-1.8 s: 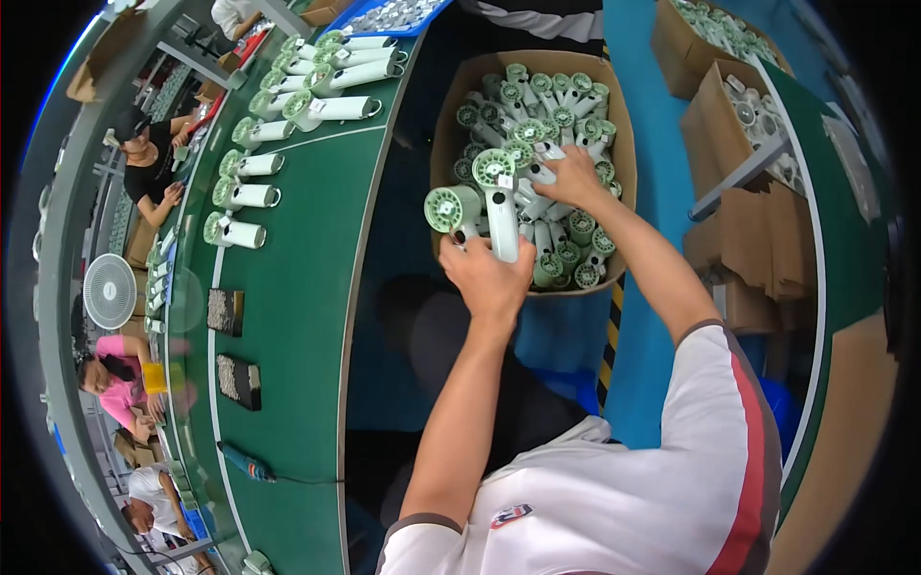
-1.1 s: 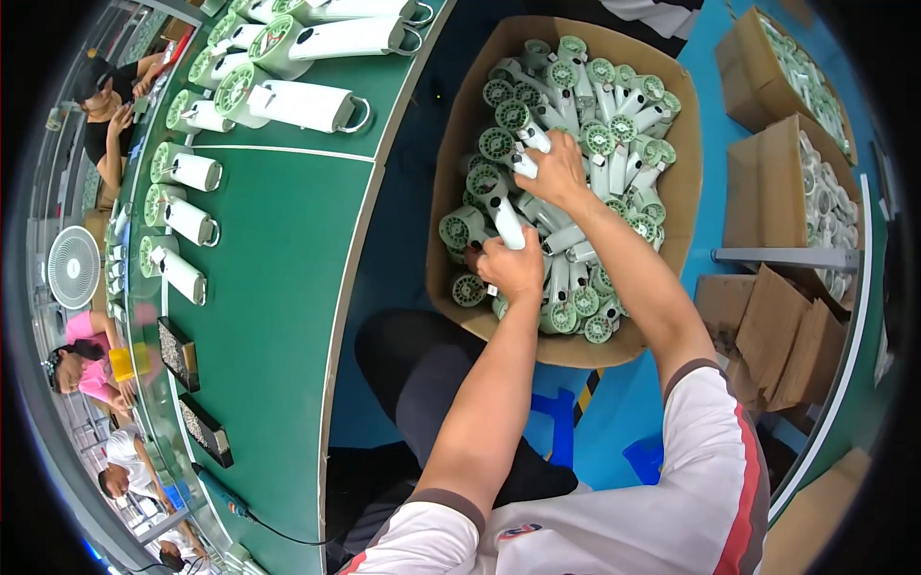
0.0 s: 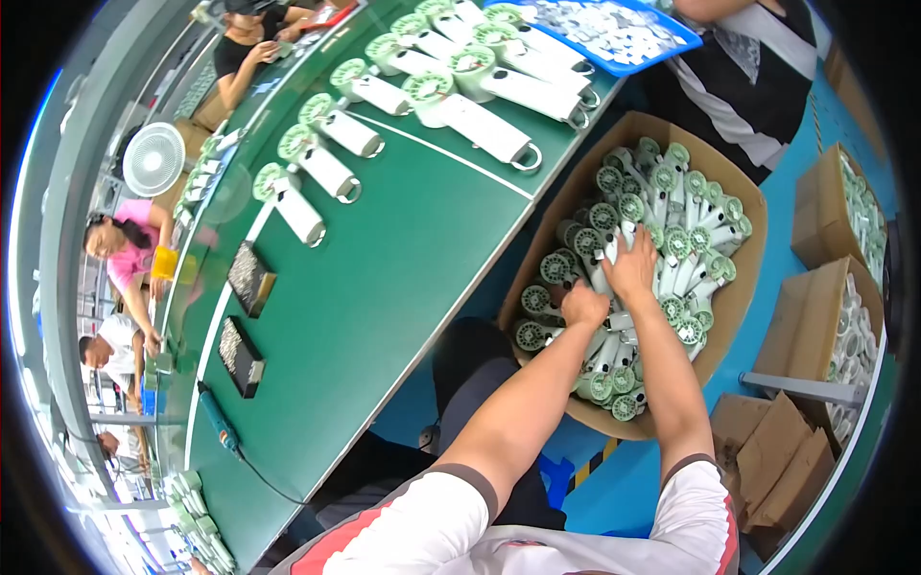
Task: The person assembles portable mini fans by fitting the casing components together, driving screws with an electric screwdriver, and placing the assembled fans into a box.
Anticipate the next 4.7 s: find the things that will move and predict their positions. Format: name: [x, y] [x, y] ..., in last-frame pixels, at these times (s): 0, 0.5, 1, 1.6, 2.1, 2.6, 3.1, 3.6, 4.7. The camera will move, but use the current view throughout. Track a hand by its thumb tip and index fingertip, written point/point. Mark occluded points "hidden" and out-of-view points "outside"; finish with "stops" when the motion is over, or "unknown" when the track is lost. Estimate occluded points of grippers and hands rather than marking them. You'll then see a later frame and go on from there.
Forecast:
pair of mint mini fans: [573, 273] [530, 321] [530, 321] hidden hidden hidden hidden hidden hidden
pair of mint mini fans: [304, 183] [304, 183] [304, 183] [303, 163] [301, 168] [298, 167] [465, 203] [616, 302] [585, 343]
pair of mint mini fans: [355, 106] [355, 106] [355, 106] [349, 98] [346, 99] [651, 293] [563, 329] [562, 349] [573, 290]
left hand: [603, 297]/[586, 286] [598, 334]/[594, 317] [346, 235]/[336, 238] [353, 154]/[325, 168] [331, 165]/[304, 178] [324, 203]/[310, 203] [475, 301]/[432, 254] [582, 355]/[585, 314] [592, 386]/[617, 377]
right hand: [607, 260]/[625, 234] [622, 256]/[634, 240] [379, 155]/[395, 139] [350, 149]/[368, 108] [335, 141]/[362, 108] [645, 363]/[655, 318] [577, 363]/[576, 336] [567, 362]/[567, 329] [652, 450]/[653, 442]

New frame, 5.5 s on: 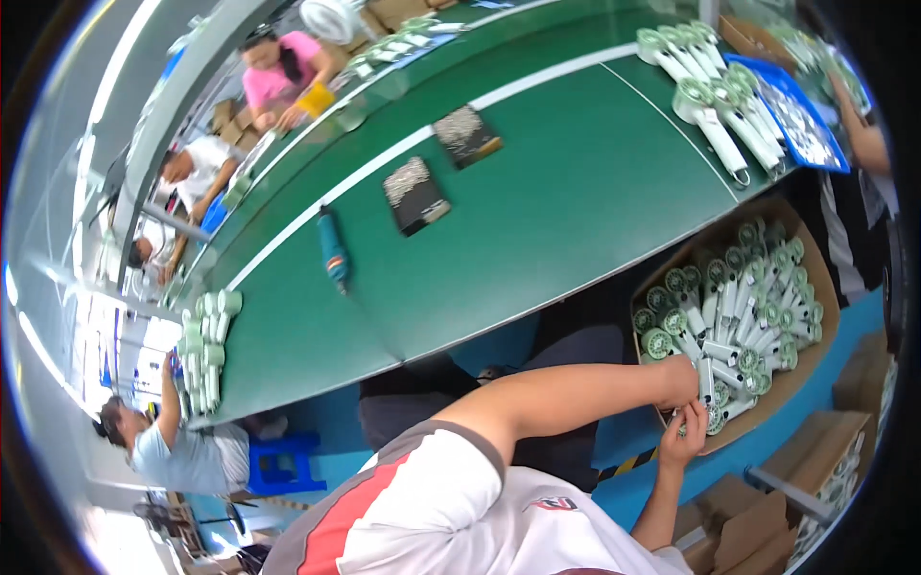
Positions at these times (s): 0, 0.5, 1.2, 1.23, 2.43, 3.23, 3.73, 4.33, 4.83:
left hand: [665, 396]/[663, 393] [438, 435]/[431, 416] [403, 443]/[408, 445] [403, 445]/[408, 447] [400, 452]/[412, 454] [438, 418]/[450, 422] [407, 438]/[413, 436] [204, 392]/[193, 381] [205, 392]/[195, 379]
right hand: [681, 409]/[683, 400] [525, 377]/[509, 377] [398, 270]/[388, 263] [406, 276]/[396, 270] [499, 297]/[506, 278] [585, 342]/[577, 326] [587, 402]/[593, 387] [403, 425]/[400, 415] [365, 411]/[363, 403]

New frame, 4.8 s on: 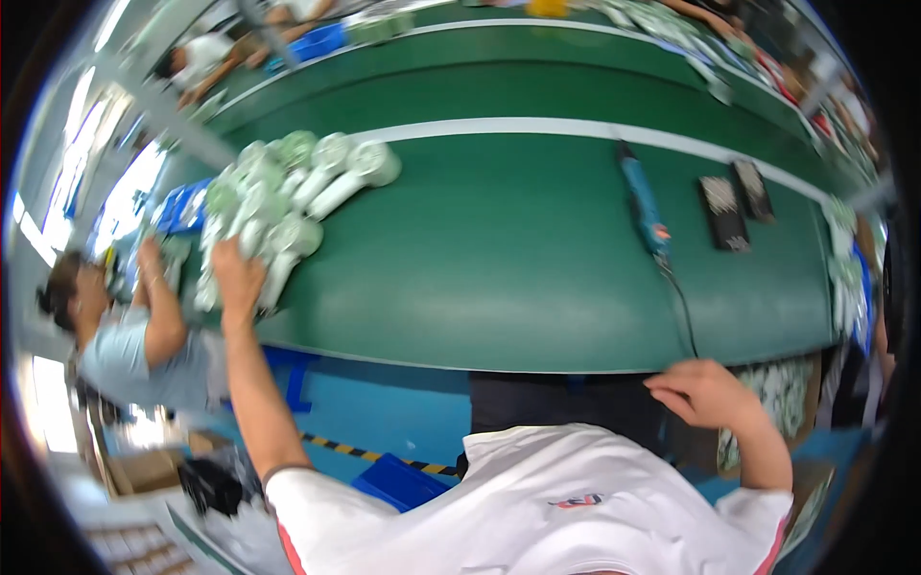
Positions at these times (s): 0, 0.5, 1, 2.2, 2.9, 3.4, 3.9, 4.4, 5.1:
mint mini fan: [252, 227] [463, 183] [624, 152] [627, 169] [594, 188] stops
teal electric screwdriver: [643, 201] [643, 201] [643, 201] [643, 201] [643, 201] [643, 201] [643, 201] [624, 218] [805, 196]
black screw tray: [724, 213] [724, 213] [724, 213] [724, 213] [724, 213] [714, 207] [685, 210] stops
left hand: [246, 262]/[236, 236] [447, 228]/[451, 195] [605, 171]/[615, 156] [609, 197]/[615, 187] [602, 201]/[596, 216] [595, 201]/[588, 218] [593, 199]/[586, 216] [595, 200]/[590, 221] [586, 207]/[582, 223]
right hand: [658, 397]/[653, 387] [650, 287]/[642, 277] [620, 220]/[625, 176] [623, 233]/[609, 218] [667, 194]/[652, 172] [701, 230]/[736, 198] [703, 190]/[713, 163] [626, 194]/[609, 186] [804, 180]/[797, 154]

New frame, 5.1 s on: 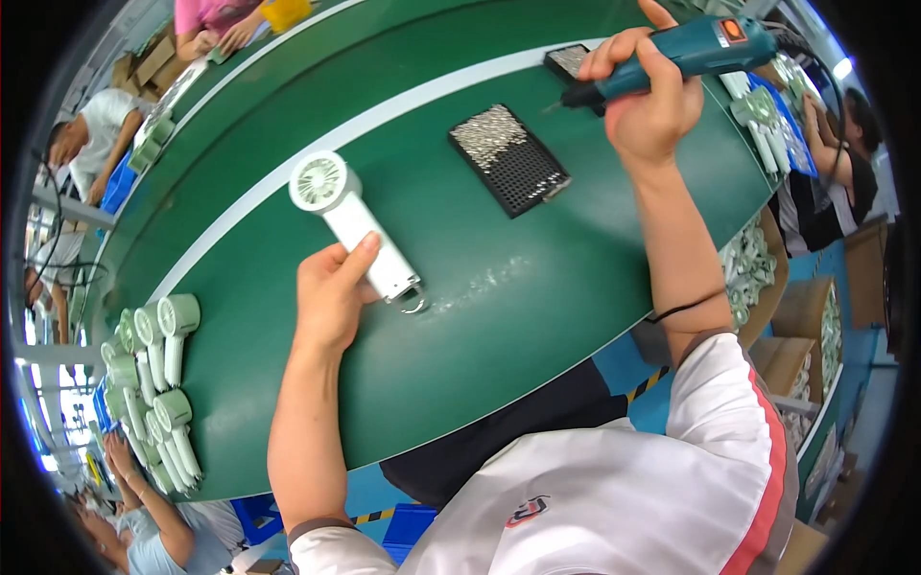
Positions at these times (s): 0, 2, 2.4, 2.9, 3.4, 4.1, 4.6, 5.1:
mint mini fan: [353, 223] hidden [354, 226] [371, 224] [379, 220] stops
teal electric screwdriver: [676, 55] [624, 93] [621, 93] [629, 92] [576, 176] [414, 266] [463, 236] [539, 235]
right hand: [662, 32]/[636, 1] [597, 63]/[570, 73] [566, 83]/[558, 87] [596, 68]/[564, 71] [648, 70]/[542, 71] [488, 194]/[390, 202] [419, 238]/[399, 245] [537, 194]/[450, 182]

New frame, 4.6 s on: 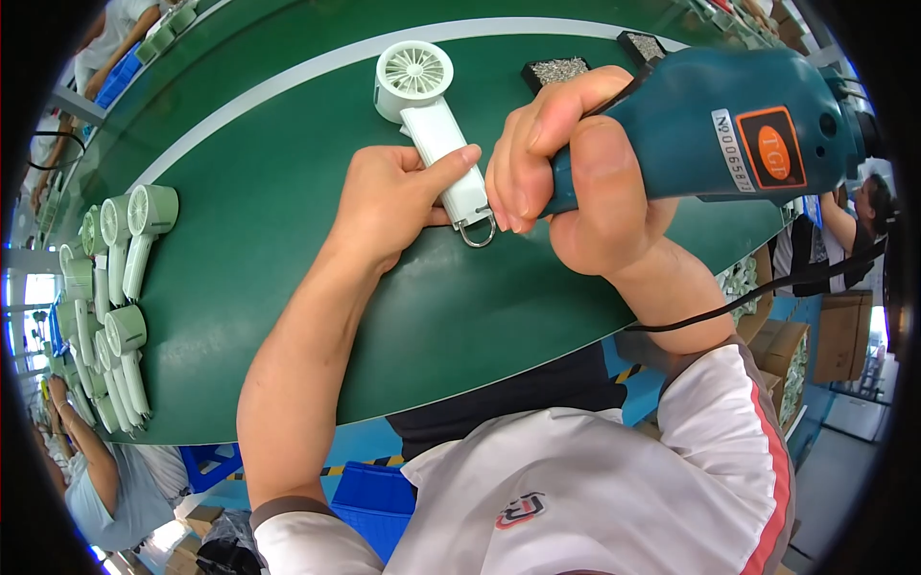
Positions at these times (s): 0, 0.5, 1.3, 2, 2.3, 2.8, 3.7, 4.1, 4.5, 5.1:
mint mini fan: [436, 132] [436, 135] [428, 180] [520, 234] [518, 250] [520, 252] [521, 265] [461, 248] [471, 263] [508, 265]
teal electric screwdriver: [691, 132] [742, 155] [690, 164] [695, 187] stops
left hand: [476, 152]/[462, 177] [478, 151]/[461, 176] [406, 233]/[395, 180] [547, 294]/[503, 263] [488, 167]/[483, 156] [499, 172]/[477, 177] [504, 199]/[512, 177] [442, 171]/[449, 116] [421, 206]/[417, 142] [474, 254]/[501, 172]
right hand: [587, 128]/[542, 132] [701, 134]/[613, 90] [701, 161]/[685, 128] [547, 202]/[475, 142] [552, 209]/[493, 155] [569, 181]/[481, 160] [563, 194]/[485, 168] [515, 195]/[496, 159] [502, 181]/[479, 146] [535, 185]/[489, 161]

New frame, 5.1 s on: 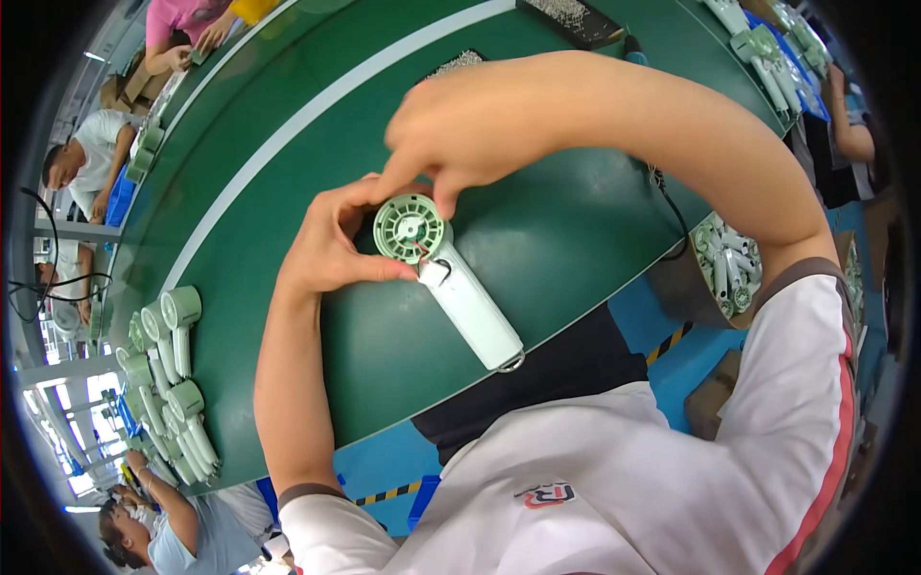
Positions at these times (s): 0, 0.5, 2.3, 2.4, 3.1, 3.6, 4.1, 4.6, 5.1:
mint mini fan: [446, 280] [454, 273] [478, 259] [479, 259] [485, 258] [489, 258] [488, 260] [495, 278] [482, 258]
teal electric screwdriver: [636, 57] [652, 115] [581, 7] [582, 3] outside [402, 57] [392, 88] [379, 130] outside
left hand: [412, 279]/[419, 195] [425, 277]/[433, 194] [447, 262]/[451, 182] [447, 261]/[451, 181] unknown
right hand: [448, 198]/[399, 192] [656, 91]/[621, 74] outside/[518, 5] outside/[520, 5] outside [348, 65]/[309, 94] [347, 157]/[333, 159] [344, 218]/[337, 209] outside/[497, 2]

